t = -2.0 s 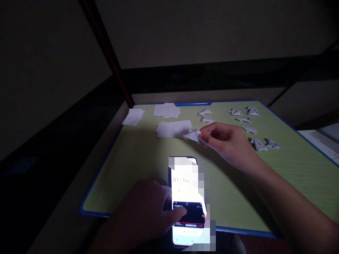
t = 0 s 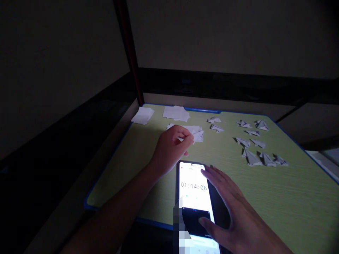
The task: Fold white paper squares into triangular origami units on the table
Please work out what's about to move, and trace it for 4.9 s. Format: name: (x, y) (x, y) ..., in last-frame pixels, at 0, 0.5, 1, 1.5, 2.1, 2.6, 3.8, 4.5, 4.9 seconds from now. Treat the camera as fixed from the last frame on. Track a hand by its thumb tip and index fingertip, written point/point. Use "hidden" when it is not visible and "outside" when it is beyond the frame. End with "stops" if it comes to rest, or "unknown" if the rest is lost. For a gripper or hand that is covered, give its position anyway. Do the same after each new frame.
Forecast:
white folded origami unit: (197, 135) (196, 135) (193, 133) (194, 134) (196, 134) (201, 141) (203, 144) stops
left hand: (193, 138)/(189, 140) (193, 138)/(189, 139) (188, 136)/(185, 136) (188, 135)/(185, 136) (191, 136)/(189, 137) (195, 143)/(195, 144) (198, 147)/(196, 148) stops
right hand: (204, 214)/(203, 172) (201, 213)/(202, 172) (205, 209)/(205, 172) (206, 209)/(205, 174) (218, 137)/(215, 136) (211, 143)/(210, 146) (208, 147)/(206, 148) (208, 146)/(204, 148) (206, 150)/(205, 151)

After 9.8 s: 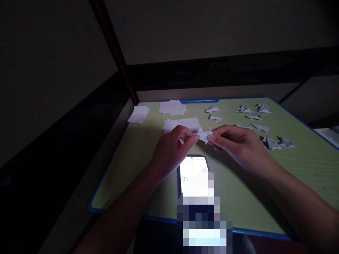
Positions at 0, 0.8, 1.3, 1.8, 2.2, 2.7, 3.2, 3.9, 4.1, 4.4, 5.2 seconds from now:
white folded origami unit: (204, 136) (204, 139) (198, 135) (198, 136) (197, 135) (197, 136) (198, 136) (199, 133) (199, 135) (198, 133) (189, 129)
left hand: (196, 139)/(191, 140) (194, 136)/(193, 138) (190, 134)/(188, 137) (190, 134)/(188, 137) (190, 134)/(188, 137) (191, 135)/(189, 137) (192, 134)/(189, 136) (190, 129)/(186, 134) (190, 130)/(186, 135) (189, 128)/(189, 130) (181, 126)/(180, 130)
right hand: (207, 139)/(208, 141) (207, 143)/(206, 143) (210, 205)/(209, 165) (208, 205)/(206, 167) (210, 203)/(207, 168) (211, 202)/(207, 169) (224, 174)/(220, 158) (216, 148)/(215, 146) (217, 172)/(214, 161) (210, 195)/(209, 165) (208, 205)/(202, 169)

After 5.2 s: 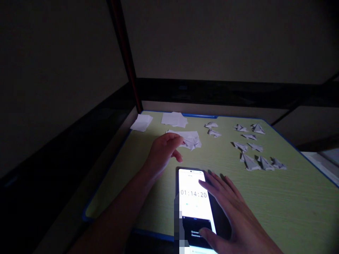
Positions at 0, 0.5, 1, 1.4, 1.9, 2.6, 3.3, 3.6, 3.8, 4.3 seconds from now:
white folded origami unit: (191, 143) (191, 142) (193, 142) (197, 148) (198, 150) (203, 152) (203, 154) (203, 153) (203, 152) (204, 150)
left hand: (185, 138)/(182, 142) (185, 138)/(183, 143) (185, 138)/(183, 143) (192, 144)/(189, 150) (192, 145)/(189, 151) (197, 150)/(194, 154) (200, 151)/(195, 155) (204, 157)/(197, 154) (203, 155)/(197, 155) (205, 161)/(199, 153)
right hand: (205, 221)/(201, 182) (204, 221)/(202, 182) (210, 157)/(209, 153) (201, 157)/(203, 158) (203, 156)/(203, 158) (203, 159)/(207, 161) (202, 161)/(205, 164) (202, 161)/(206, 163) (203, 161)/(207, 164) (205, 159)/(206, 164)

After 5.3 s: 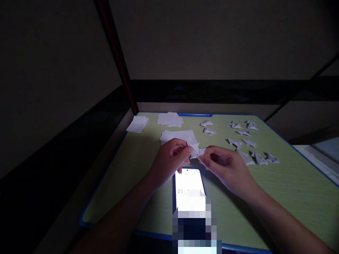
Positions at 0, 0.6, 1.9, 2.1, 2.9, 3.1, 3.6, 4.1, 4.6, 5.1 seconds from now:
white folded origami unit: (195, 151) (195, 154) (195, 152) (196, 151) (198, 152) (198, 152) (196, 153) (197, 151) (204, 156) (294, 123)
left hand: (193, 149)/(189, 151) (193, 149)/(190, 156) (191, 153)/(188, 154) (191, 153)/(188, 155) (194, 154)/(190, 157) (193, 153)/(190, 157) (191, 151)/(188, 155) (192, 152)/(189, 155) (197, 158)/(197, 161) (189, 154)/(191, 155)
right hand: (198, 158)/(204, 165) (197, 160)/(203, 167) (197, 156)/(201, 162) (197, 157)/(202, 162) (198, 155)/(202, 162) (199, 153)/(201, 162) (198, 157)/(201, 163) (199, 155)/(204, 162) (207, 159)/(209, 165) (296, 128)/(297, 136)

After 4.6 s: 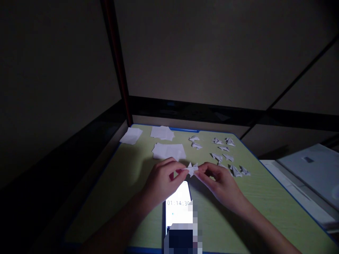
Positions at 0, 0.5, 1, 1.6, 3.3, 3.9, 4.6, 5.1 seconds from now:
white folded origami unit: (191, 169) (256, 144) (239, 161) (235, 158) (241, 159) stops
left hand: (186, 171)/(186, 173) (179, 167)/(181, 169) (178, 166)/(179, 169) (178, 166)/(177, 172) (172, 161)/(169, 169) (173, 159)/(169, 168) (163, 163)/(171, 166) (163, 162)/(171, 158)
right hand: (194, 172)/(196, 178) (257, 148)/(260, 155) (242, 161)/(242, 162) (236, 159)/(235, 157) unknown

